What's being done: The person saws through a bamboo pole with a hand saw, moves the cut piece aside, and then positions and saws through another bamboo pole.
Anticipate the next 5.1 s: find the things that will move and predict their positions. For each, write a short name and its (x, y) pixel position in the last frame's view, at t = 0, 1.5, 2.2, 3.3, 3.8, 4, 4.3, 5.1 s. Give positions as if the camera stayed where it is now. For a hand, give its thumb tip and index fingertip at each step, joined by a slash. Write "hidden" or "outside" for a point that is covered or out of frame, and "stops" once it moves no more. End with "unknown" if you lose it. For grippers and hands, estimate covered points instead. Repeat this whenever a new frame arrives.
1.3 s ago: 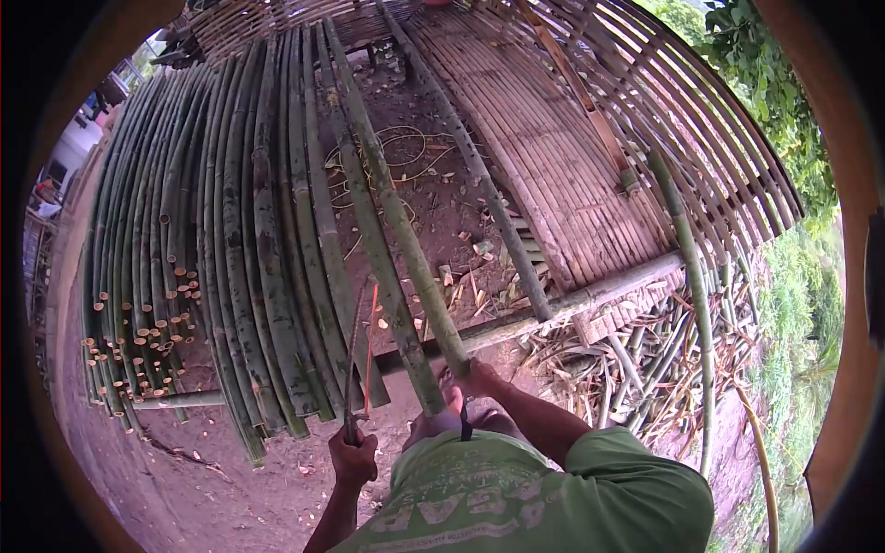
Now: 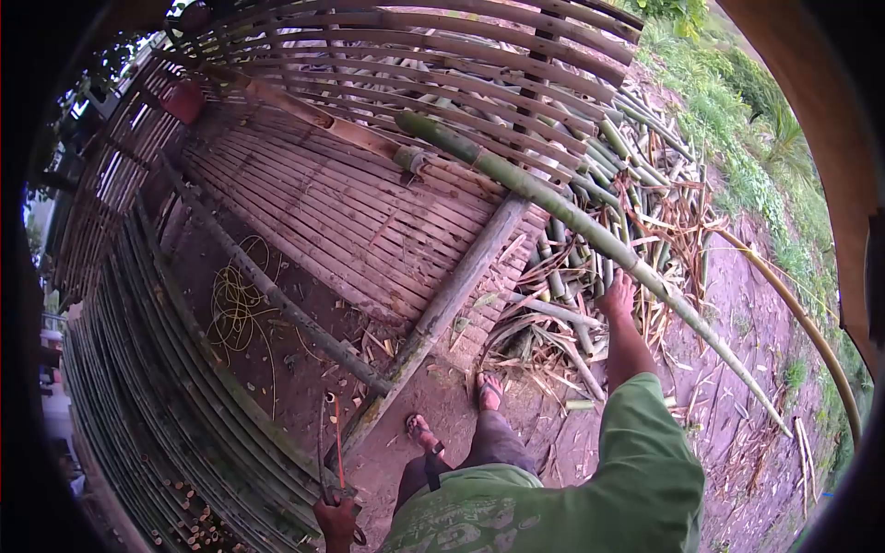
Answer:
bow saw: (330, 445) (348, 468) (341, 439) (339, 422) (329, 438) (327, 449) (307, 464) (308, 444)
long mossy green bamboo pole: (608, 246) (253, 307) (367, 364) (347, 360) (297, 362) (290, 374) (290, 373) (302, 399)
left hand: (349, 499)/(339, 504) (373, 525)/(365, 526) (361, 493)/(350, 494) (370, 467)/(355, 467) (363, 483)/(349, 483) (359, 496)/(346, 495) (344, 516)/(331, 517) (331, 514)/(318, 519)
right hand: (599, 299)/(621, 271) (256, 299)/(259, 262) (566, 432)/(577, 404) (549, 449)/(555, 426) (491, 439)/(504, 416) (467, 433)/(484, 414) (471, 439)/(468, 401) (456, 436)/(458, 410)

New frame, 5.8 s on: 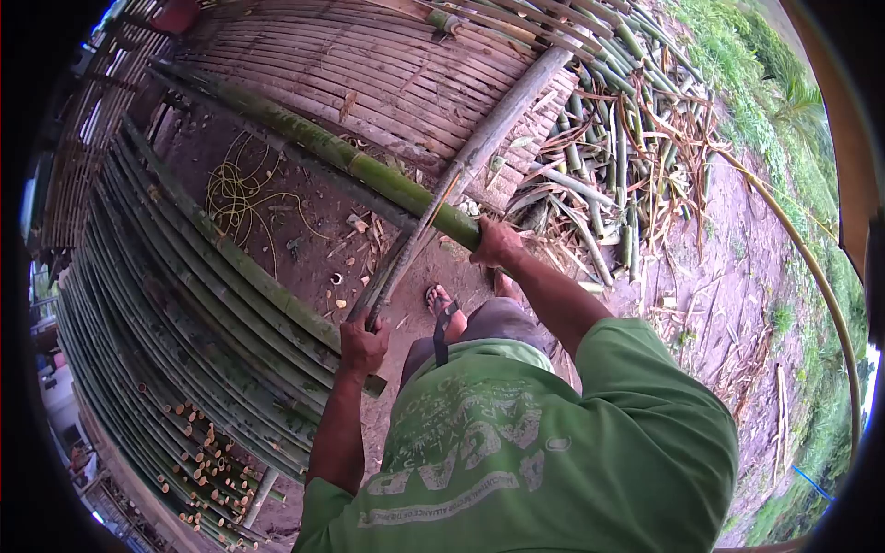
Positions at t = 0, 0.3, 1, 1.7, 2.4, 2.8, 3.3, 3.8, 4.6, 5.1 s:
bow saw: (411, 246) (420, 224) (459, 186) (480, 262) (491, 327) (503, 320) (503, 323) (498, 330) (510, 305) (507, 316)
long mossy green bamboo pole: (380, 177) (376, 174) (379, 177) (411, 215) (437, 243) (436, 238) (434, 237) (429, 239) (423, 242) (421, 243)
left hand: (387, 321)/(374, 325) (387, 292)/(379, 296) (422, 247)/(416, 251) (433, 336)/(424, 339) (455, 398)/(450, 399) (476, 389)/(472, 384) (478, 389)/(473, 383) (475, 399)/(470, 390) (489, 372)/(483, 362) (488, 383)/(483, 376)
right hand: (478, 258)/(483, 232) (480, 250)/(482, 231) (480, 251)/(483, 232) (504, 299)/(509, 274) (512, 318)/(515, 300) (514, 315)/(519, 299) (516, 313)/(519, 297) (514, 317)/(515, 299) (510, 317)/(512, 296) (507, 321)/(509, 298)

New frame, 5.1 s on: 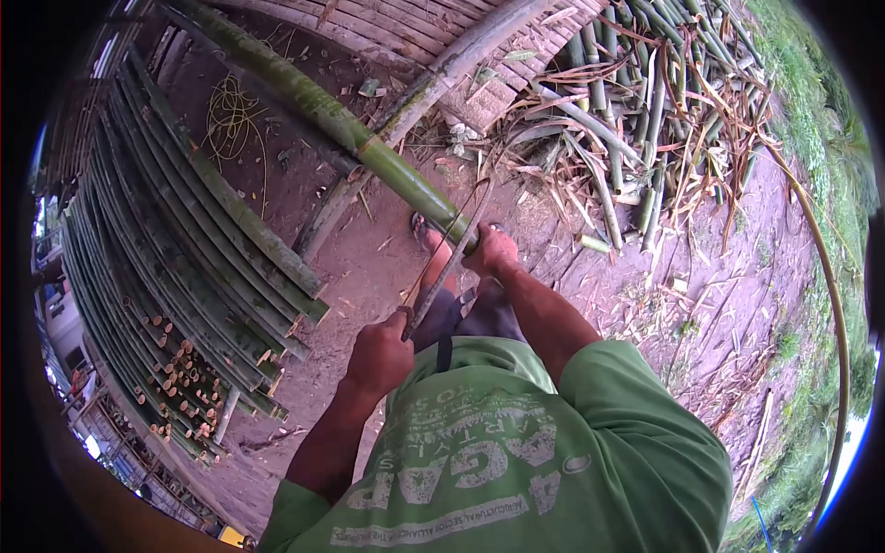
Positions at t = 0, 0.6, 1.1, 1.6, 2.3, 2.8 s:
bow saw: (448, 257) (479, 206) (424, 298) (471, 221) (468, 214) (489, 206)
left hand: (406, 336)/(403, 326) (434, 260)/(430, 253) (377, 380)/(376, 367) (410, 282)/(408, 276) (426, 272)/(425, 266) (437, 268)/(436, 260)

